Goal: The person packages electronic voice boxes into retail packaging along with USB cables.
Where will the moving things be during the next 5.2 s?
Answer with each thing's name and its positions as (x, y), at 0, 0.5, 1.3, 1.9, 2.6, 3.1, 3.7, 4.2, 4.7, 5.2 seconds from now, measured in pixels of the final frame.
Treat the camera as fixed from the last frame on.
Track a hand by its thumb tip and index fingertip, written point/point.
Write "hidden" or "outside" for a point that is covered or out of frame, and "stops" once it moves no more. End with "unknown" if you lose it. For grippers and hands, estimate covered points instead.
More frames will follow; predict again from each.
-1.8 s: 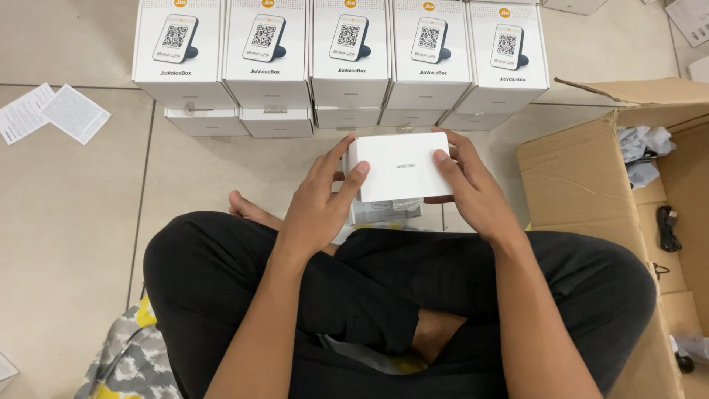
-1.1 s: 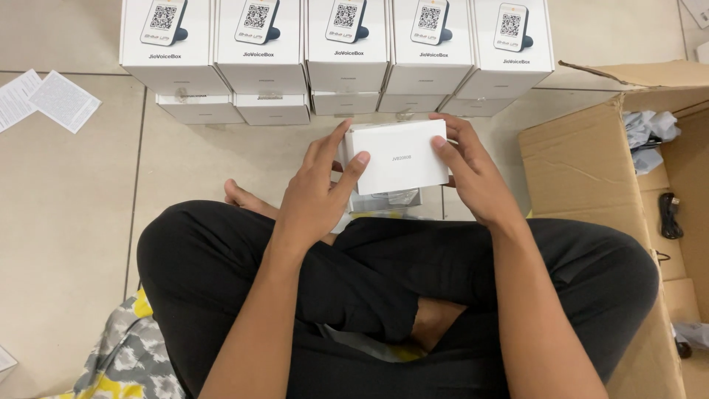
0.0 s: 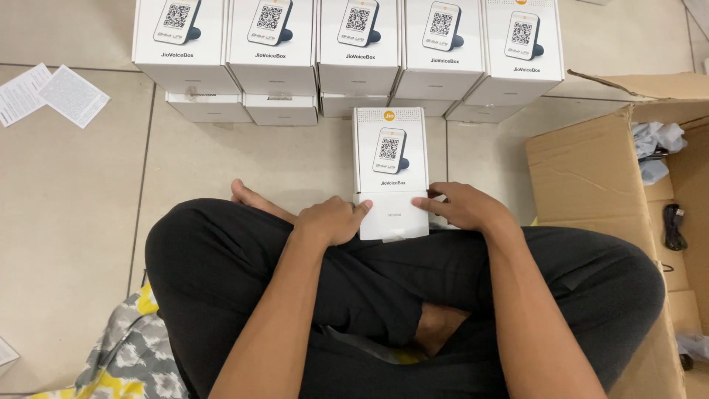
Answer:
white JioVoiceBox retail box: (391, 174) (392, 174) (392, 172) (393, 167) (403, 159) (405, 179) (378, 177) (90, 33) outside outside
left hand: (367, 202)/(348, 220) (365, 200)/(353, 209) (369, 203)/(355, 208) (366, 193)/(352, 188) (379, 177)/(354, 159) (383, 200)/(362, 151) (350, 204)/(324, 173) (34, 81)/(51, 59) outside outside
right hand: (415, 201)/(431, 201) (414, 201)/(423, 219) (412, 197)/(417, 213) (416, 191)/(425, 192) (444, 166)/(439, 165) (429, 183)/(436, 146) (438, 196)/(425, 176) (412, 168)/(399, 159) (409, 174)/(399, 176) (415, 169)/(403, 175)

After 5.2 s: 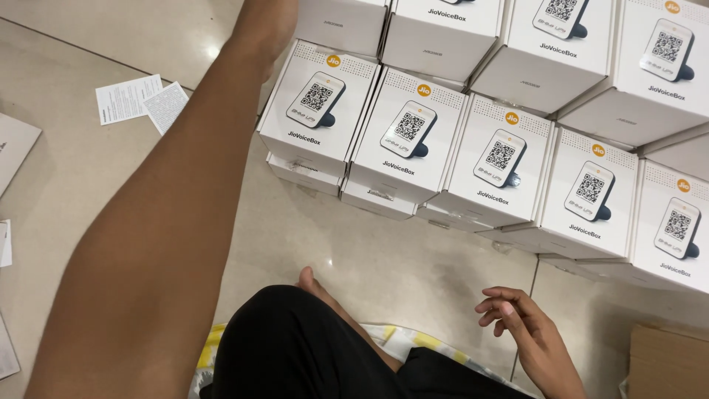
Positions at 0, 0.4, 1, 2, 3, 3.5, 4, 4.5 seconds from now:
white JioVoiceBox retail box: (13, 150) (13, 150) (13, 150) (13, 150) (13, 150) outside (17, 111) (75, 245)
left hand: outside outside (469, 274)/(448, 235) outside outside (7, 139)/outside (45, 151)/outside (71, 315)/outside
right hand: (505, 300)/(485, 296) (509, 288)/(490, 282) (537, 300)/(526, 278) outside outside/(99, 372) (95, 347)/(117, 323) (140, 340)/(156, 315) (127, 296)/(179, 254)

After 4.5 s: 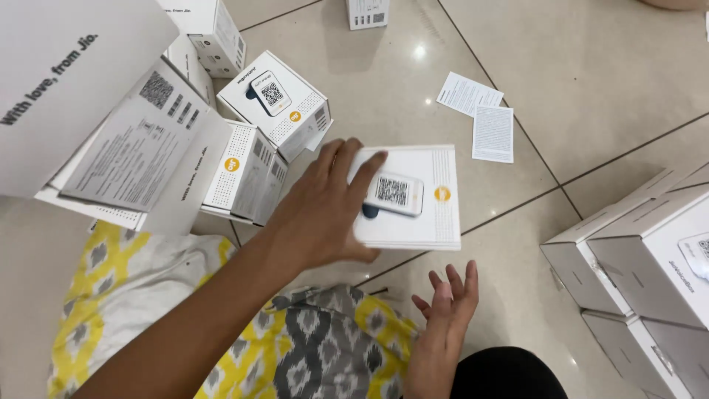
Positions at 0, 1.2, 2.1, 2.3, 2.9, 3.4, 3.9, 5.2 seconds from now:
white JioVoiceBox retail box: (401, 197) outside outside outside outside outside outside outside
left hand: (376, 253)/(372, 149) outside outside outside outside outside outside outside
right hand: (445, 281)/(470, 266) outside outside outside outside outside outside outside

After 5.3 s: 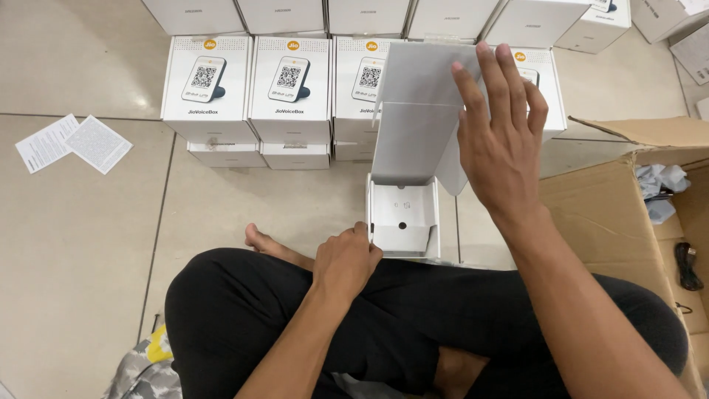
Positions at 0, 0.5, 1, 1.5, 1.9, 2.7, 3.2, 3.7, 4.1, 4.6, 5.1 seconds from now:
white JioVoiceBox retail box: (403, 213) (407, 211) (415, 221) (408, 210) (409, 213) stops
left hand: (371, 246)/(360, 241) (376, 245)/(361, 236) (375, 248)/(361, 244) (377, 249)/(359, 246) (381, 247)/(359, 240) (469, 278)/(462, 244) outside outside outside outside outside
right hand: (467, 111)/(462, 70) (412, 242)/(409, 226) (416, 232)/(429, 208) (421, 170)/(421, 152) (425, 197)/(432, 155) (495, 271)/(504, 236) outside outside outside outside outside

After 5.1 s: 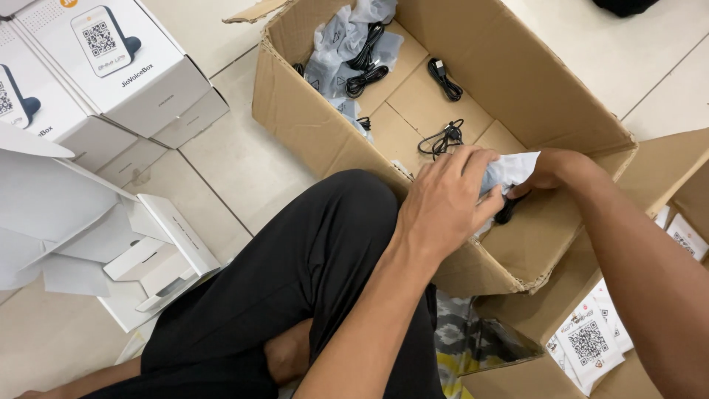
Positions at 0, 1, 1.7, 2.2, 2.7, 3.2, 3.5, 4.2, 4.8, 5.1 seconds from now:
white JioVoiceBox retail box: (150, 264) (150, 264) (150, 264) (150, 264) (126, 260) (111, 262) (109, 260) (93, 267) (82, 274) (78, 275)
coiled black USB cable: (507, 206) (142, 262) (42, 309) (104, 289) (26, 315) hidden hidden hidden hidden hidden
small item in translucent plastic wrap: (506, 172) (66, 358) (128, 299) (62, 325) (37, 333) hidden hidden hidden hidden hidden
left hand: (497, 191)/(492, 156) (108, 354)/(95, 316) (142, 310)/(147, 292) (160, 324)/(132, 299) (146, 327)/(131, 309) (158, 316)/(147, 303) (151, 318)/(146, 306) (151, 318)/(142, 302) (145, 349)/(135, 315) (147, 347)/(139, 314)
right hand: (514, 183)/(516, 169) (190, 257)/(186, 236) (68, 304)/(48, 291) (138, 280)/(134, 278) (41, 299)/(5, 283) (72, 327)/(46, 287) (95, 300)/(63, 269) (85, 305)/(71, 290) (102, 289)/(96, 280) (106, 289)/(102, 282)

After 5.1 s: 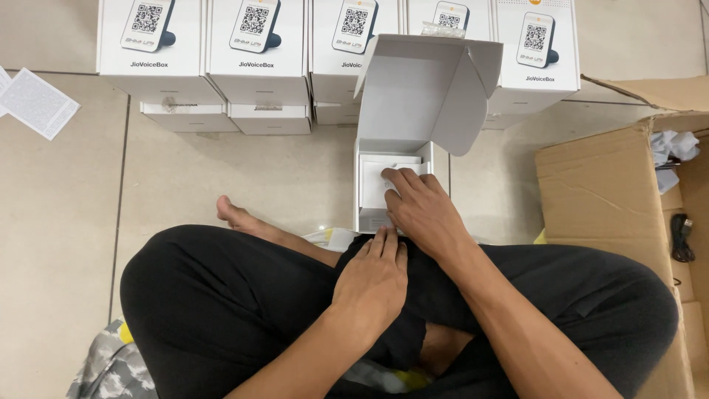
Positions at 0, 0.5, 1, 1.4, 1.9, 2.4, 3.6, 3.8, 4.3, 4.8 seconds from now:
white JioVoiceBox retail box: (394, 185) (393, 186) (390, 188) (395, 185) (409, 175) (406, 177) (393, 180) stops
left hand: (395, 271)/(396, 241) (391, 270)/(390, 247) (389, 224)/(381, 218) (356, 134)/(345, 105) (367, 148)/(355, 138) (387, 155)/(355, 137) (373, 206)/(341, 246) (373, 204)/(345, 240) (374, 215)/(354, 205) (376, 221)/(354, 194)
right hand: (398, 208)/(400, 201) (399, 196)/(387, 173) (433, 186)/(446, 186) (505, 136)/(485, 105) (502, 138)/(459, 123) (454, 151)/(451, 133) (412, 206)/(437, 221) (413, 204)/(432, 223) (411, 205)/(425, 203) (413, 204)/(422, 200)

